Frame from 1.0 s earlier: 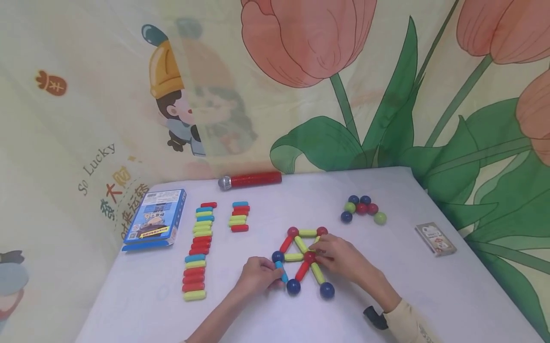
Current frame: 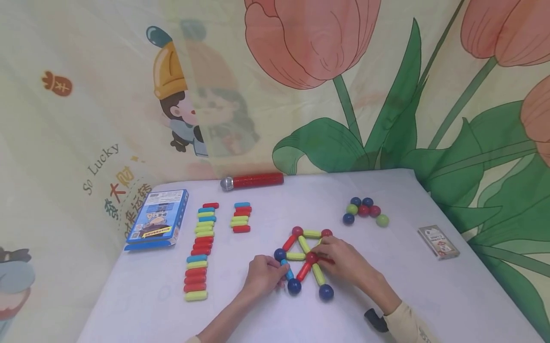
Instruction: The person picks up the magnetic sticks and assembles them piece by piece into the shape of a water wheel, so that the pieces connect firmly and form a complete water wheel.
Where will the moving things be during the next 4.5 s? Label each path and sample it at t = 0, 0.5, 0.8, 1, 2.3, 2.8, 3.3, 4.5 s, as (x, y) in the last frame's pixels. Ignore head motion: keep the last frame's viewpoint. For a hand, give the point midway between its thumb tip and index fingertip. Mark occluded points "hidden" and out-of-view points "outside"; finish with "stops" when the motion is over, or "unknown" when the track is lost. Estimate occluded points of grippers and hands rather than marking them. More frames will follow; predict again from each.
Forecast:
blue magnetic stick: (287, 270) (283, 253) (282, 252) (282, 252) (282, 252) (283, 249) (285, 244) (292, 237)
red magnetic stick: (242, 230) (242, 230) (246, 229) (248, 231) (288, 285) (289, 277) (287, 273) (280, 260)
left hand: (285, 269) (269, 236) (243, 234) (244, 238) (282, 281) (280, 272) (277, 269) (277, 257)

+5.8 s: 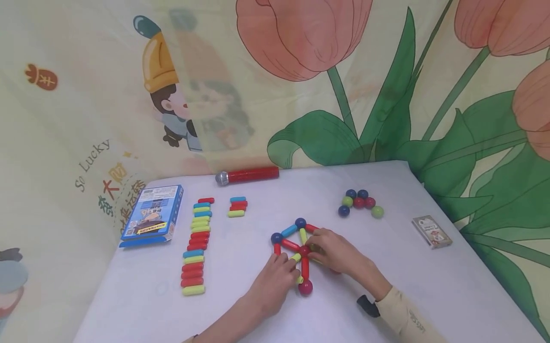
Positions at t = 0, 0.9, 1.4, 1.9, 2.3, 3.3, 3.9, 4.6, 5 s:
blue magnetic stick: (290, 231) (299, 227) (310, 226) stops
red magnetic stick: (278, 250) (281, 241) (289, 231) stops
lime magnetic stick: (297, 278) (285, 262) (279, 254) stops
lime magnetic stick: (236, 213) (236, 213) (245, 221) (254, 230) (266, 242) (296, 274) stops
red magnetic stick: (192, 282) (192, 282) (192, 282) (192, 282) (192, 282) (192, 282) (192, 282) (226, 275) (246, 270)
left hand: (294, 284) (287, 276) (248, 223) (261, 232) (306, 277) (289, 275) (251, 267) (194, 288) (248, 272)
right hand: (306, 256) (305, 255) (304, 255) (306, 256) (314, 250) (294, 277) (305, 270) (372, 214) (375, 213)

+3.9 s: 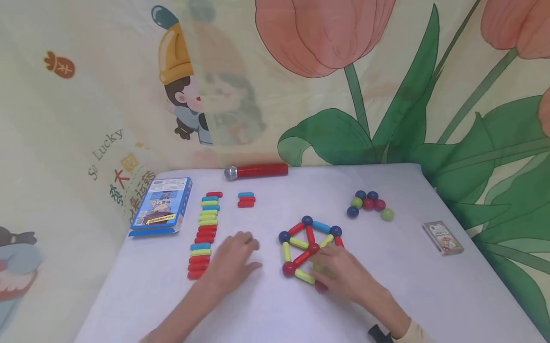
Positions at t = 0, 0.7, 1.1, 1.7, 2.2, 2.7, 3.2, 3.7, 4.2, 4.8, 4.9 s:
red magnetic stick: (195, 275) (231, 270) (252, 267) (316, 239) stops
lime magnetic ball: (388, 214) (386, 214) (386, 215) (386, 224) (364, 217) (316, 231) stops
red magnetic stick: (246, 204) (246, 204) (246, 204) (246, 204) (246, 204) (248, 204) (249, 210) (300, 235) (301, 236) (300, 240) (300, 241)
left hand: (258, 264) (200, 281) (254, 269) (317, 239) (306, 246) (249, 211) (246, 216) (298, 238) (291, 239) (278, 242) (278, 244)
right hand: (311, 270) (381, 217) (384, 215) (383, 224) (358, 220) (314, 234) (311, 235) (310, 235) (312, 232) (332, 260) (331, 256)

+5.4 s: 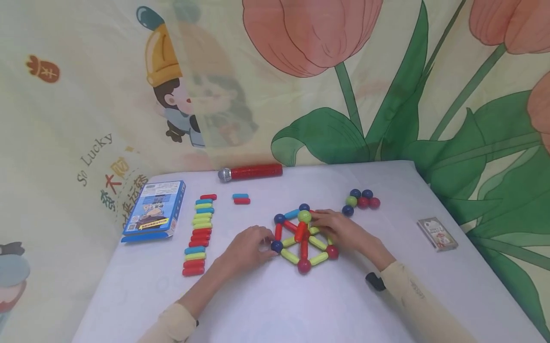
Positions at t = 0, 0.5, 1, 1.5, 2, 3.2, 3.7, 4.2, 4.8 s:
red magnetic stick: (242, 201) (246, 203) (264, 225) (306, 250) stops
dark blue magnetic ball: (348, 211) (348, 211) (348, 211) (348, 211) (348, 211) (337, 211) (323, 236) (313, 243) (310, 242)
left hand: (273, 245) (240, 209) (266, 230) (307, 251) (308, 254) (289, 239) (294, 218) (303, 212) (298, 218)
right hand: (313, 231) (314, 225) (298, 230) (300, 229) (311, 226) (336, 215) (323, 237) (310, 245) (310, 243)

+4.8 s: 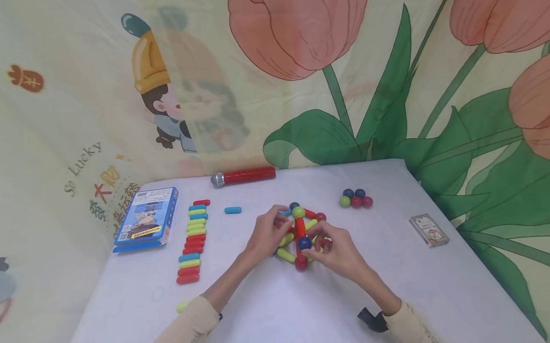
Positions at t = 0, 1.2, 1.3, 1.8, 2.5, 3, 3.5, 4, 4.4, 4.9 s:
blue magnetic stick: (284, 212) (283, 215) (280, 216) (274, 232) stops
red magnetic stick: hidden (272, 233) (272, 235) (288, 259) stops
lime magnetic stick: (286, 254) (286, 256) (289, 258) (315, 257) stops
red magnetic stick: (300, 227) (302, 228) (303, 228) (313, 224) (318, 222) stops
red magnetic stick: (302, 255) (303, 255) (306, 255) (329, 241) stops
dark blue magnetic ball: (304, 244) (306, 244) (310, 243) (329, 230) (330, 229) (333, 229) stops
blue magnetic stick: (232, 211) (232, 211) (232, 211) (232, 211) (238, 210) (250, 216) (263, 222) (295, 229) (300, 230) (304, 229)
left hand: (292, 220) (275, 253) (277, 255) (289, 261) (236, 218) (234, 222) (264, 225) (296, 227) (299, 226) (303, 226)
right hand: (304, 245) (318, 248) (319, 243) (325, 222) (320, 230) (324, 230) stops

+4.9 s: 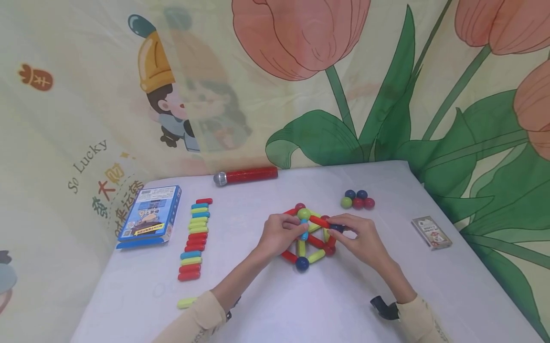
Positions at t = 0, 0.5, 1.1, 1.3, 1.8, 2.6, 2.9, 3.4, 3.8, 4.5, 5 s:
red magnetic ball: (369, 203) (368, 204) (368, 207) (369, 208) (370, 209) (370, 209) (369, 210) (369, 208) (374, 206) (305, 246) (304, 245)
red magnetic stick: (205, 201) (205, 201) (205, 201) (205, 201) (210, 201) (226, 195) (289, 242) (302, 259) stops
left hand: (304, 226) (282, 229) (274, 244) (249, 226) (206, 199) (228, 199) (287, 242) (305, 259) (304, 258) (285, 254) (293, 256)
right hand: (327, 228) (357, 202) (365, 208) (366, 208) (369, 207) (371, 209) (370, 209) (367, 209) (371, 206) (302, 250) (302, 250)

